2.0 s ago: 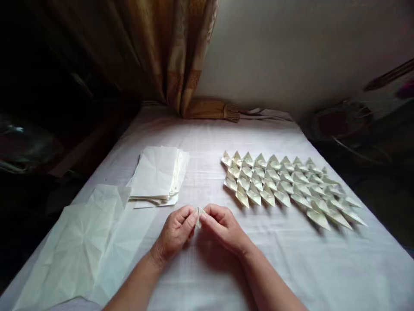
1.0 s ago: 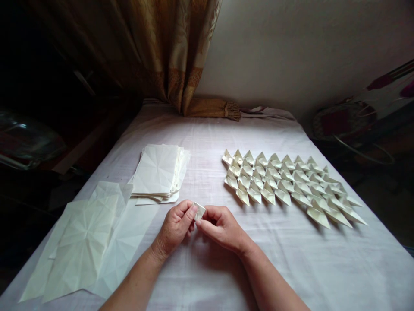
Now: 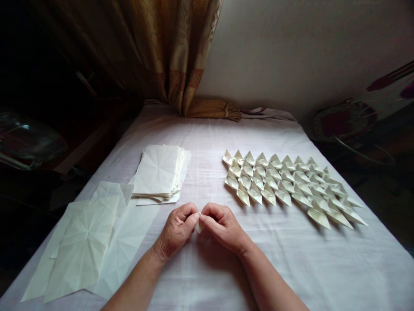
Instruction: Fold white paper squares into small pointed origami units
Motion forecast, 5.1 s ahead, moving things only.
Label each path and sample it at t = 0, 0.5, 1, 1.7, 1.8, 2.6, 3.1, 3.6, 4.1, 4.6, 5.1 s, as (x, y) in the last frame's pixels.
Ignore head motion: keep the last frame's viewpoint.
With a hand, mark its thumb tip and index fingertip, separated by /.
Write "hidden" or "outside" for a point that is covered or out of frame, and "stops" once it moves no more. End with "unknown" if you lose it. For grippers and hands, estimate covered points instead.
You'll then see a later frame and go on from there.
small pointed origami boat: (199, 221) (201, 218) (200, 218) (200, 218) (200, 217) (199, 219) (200, 217) (201, 216) (200, 206) (203, 206) (204, 211)
left hand: (199, 215)/(195, 225) (202, 211)/(198, 217) (203, 210)/(199, 215) (201, 208)/(197, 214) (200, 208)/(197, 214) (199, 208)/(197, 214) (199, 210)/(199, 212) (199, 208)/(196, 211) (188, 202)/(189, 204) (188, 210)/(200, 208) (200, 213)/(204, 211)
right hand: (201, 216)/(207, 226) (203, 210)/(206, 218) (203, 210)/(205, 219) (203, 209)/(202, 218) (203, 208)/(202, 218) (203, 208)/(202, 216) (205, 209)/(205, 216) (206, 206)/(206, 214) (214, 200)/(210, 205) (214, 200)/(212, 205) (211, 215)/(201, 206)

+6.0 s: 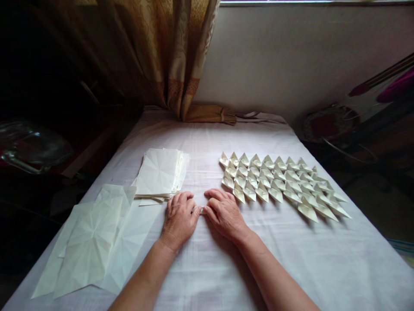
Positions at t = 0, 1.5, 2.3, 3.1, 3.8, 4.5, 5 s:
left hand: (197, 207)/(196, 210) (194, 205)/(196, 204) (195, 206)/(196, 205) (190, 208)/(191, 205) (187, 206)/(190, 205) (197, 206)/(195, 200) (194, 212)/(195, 204)
right hand: (205, 206)/(207, 211) (220, 210)/(212, 209) (214, 219)/(206, 215) (209, 227)/(205, 211) (199, 227)/(200, 206) (202, 226)/(207, 205) (207, 227)/(209, 206)

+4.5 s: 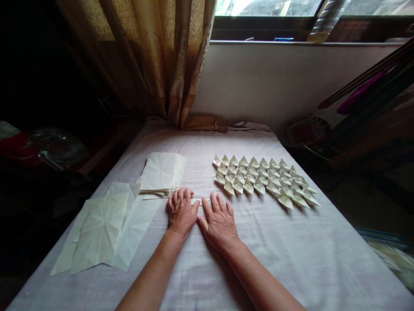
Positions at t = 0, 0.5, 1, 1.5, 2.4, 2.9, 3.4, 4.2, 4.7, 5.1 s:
small pointed origami boat: (197, 201) (198, 202) (204, 202) (204, 209) (205, 209) (208, 211) (212, 205) (271, 196) stops
left hand: (194, 200)/(192, 195) (191, 204)/(192, 197) (194, 208)/(197, 207) (203, 217)/(208, 216) (200, 215)/(206, 218) (197, 215)/(205, 213) (194, 213)/(200, 196) (196, 212)/(204, 202) stops
right hand: (198, 216)/(203, 199) (202, 216)/(204, 200) (214, 207)/(210, 197) (212, 212)/(208, 214) (211, 211)/(210, 215) (214, 216)/(212, 208) (220, 214)/(217, 217) (278, 207)/(275, 205) stops

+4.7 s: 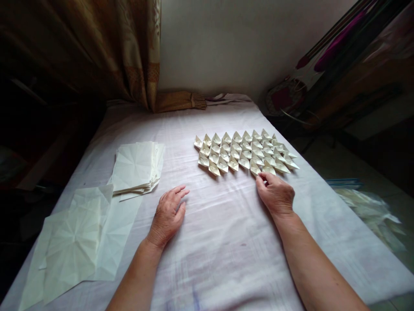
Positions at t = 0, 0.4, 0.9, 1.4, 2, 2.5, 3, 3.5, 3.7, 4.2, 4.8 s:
left hand: (182, 202)/(189, 192) (182, 202)/(188, 192) (182, 202)/(188, 192) (182, 202)/(189, 192) (182, 203)/(188, 193) (182, 203)/(188, 193) (182, 202)/(188, 193) (181, 202)/(188, 193) (174, 198)/(181, 191) (152, 186)/(140, 175) (147, 184)/(142, 176)
right hand: (261, 177)/(258, 176) (260, 176)/(259, 174) (261, 179)/(263, 174) (263, 178)/(261, 178) (260, 176)/(258, 174) (267, 176)/(270, 173) (269, 174)/(268, 172) (261, 174)/(258, 170) (231, 173)/(227, 171) (194, 189)/(189, 190) (193, 189)/(187, 190)

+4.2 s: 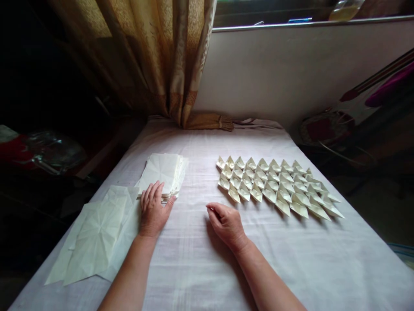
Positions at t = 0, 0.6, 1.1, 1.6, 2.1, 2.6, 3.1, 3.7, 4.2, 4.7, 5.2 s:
white creased paper square: hidden (157, 173) (161, 174) (195, 202) (200, 220) (199, 224) (204, 224) stops
left hand: (171, 196)/(163, 184) (168, 194)/(165, 185) (169, 194)/(171, 193) (189, 228)/(200, 219) (185, 232)/(191, 235) (183, 225)/(183, 204) (208, 248)/(209, 225) (208, 248)/(210, 225) (207, 247)/(210, 225) stops
right hand: (211, 210)/(205, 209) (210, 210)/(204, 209) (211, 210)/(204, 202) (210, 222)/(201, 221) (220, 231)/(216, 234) (217, 219)/(216, 227) (220, 222)/(216, 227) (219, 221)/(219, 206) (220, 221)/(220, 205) (224, 221)/(225, 205) (224, 220)/(224, 205)

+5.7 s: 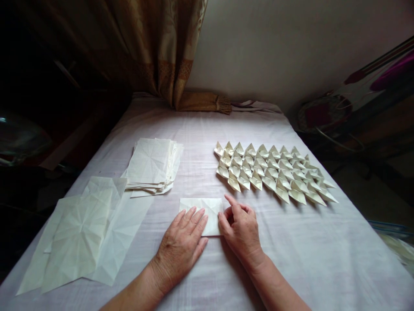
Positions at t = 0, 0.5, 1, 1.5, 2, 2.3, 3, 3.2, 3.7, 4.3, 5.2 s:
left hand: (204, 238)/(210, 217) (205, 237)/(209, 218) (203, 236)/(208, 217) (205, 236)/(209, 217) (205, 238)/(209, 217) (212, 233)/(209, 218) (191, 231)/(197, 217) (179, 232)/(189, 216) (179, 235)/(192, 225) (175, 251)/(189, 234) (184, 259)/(195, 237)
right hand: (225, 212)/(224, 196) (224, 211)/(224, 196) (224, 210)/(224, 197) (218, 218)/(218, 220) (221, 225)/(224, 219) (223, 225)/(223, 213) (222, 226)/(223, 216) (223, 225)/(223, 215) (194, 250)/(189, 223) (225, 254)/(215, 227) (222, 254)/(214, 225)

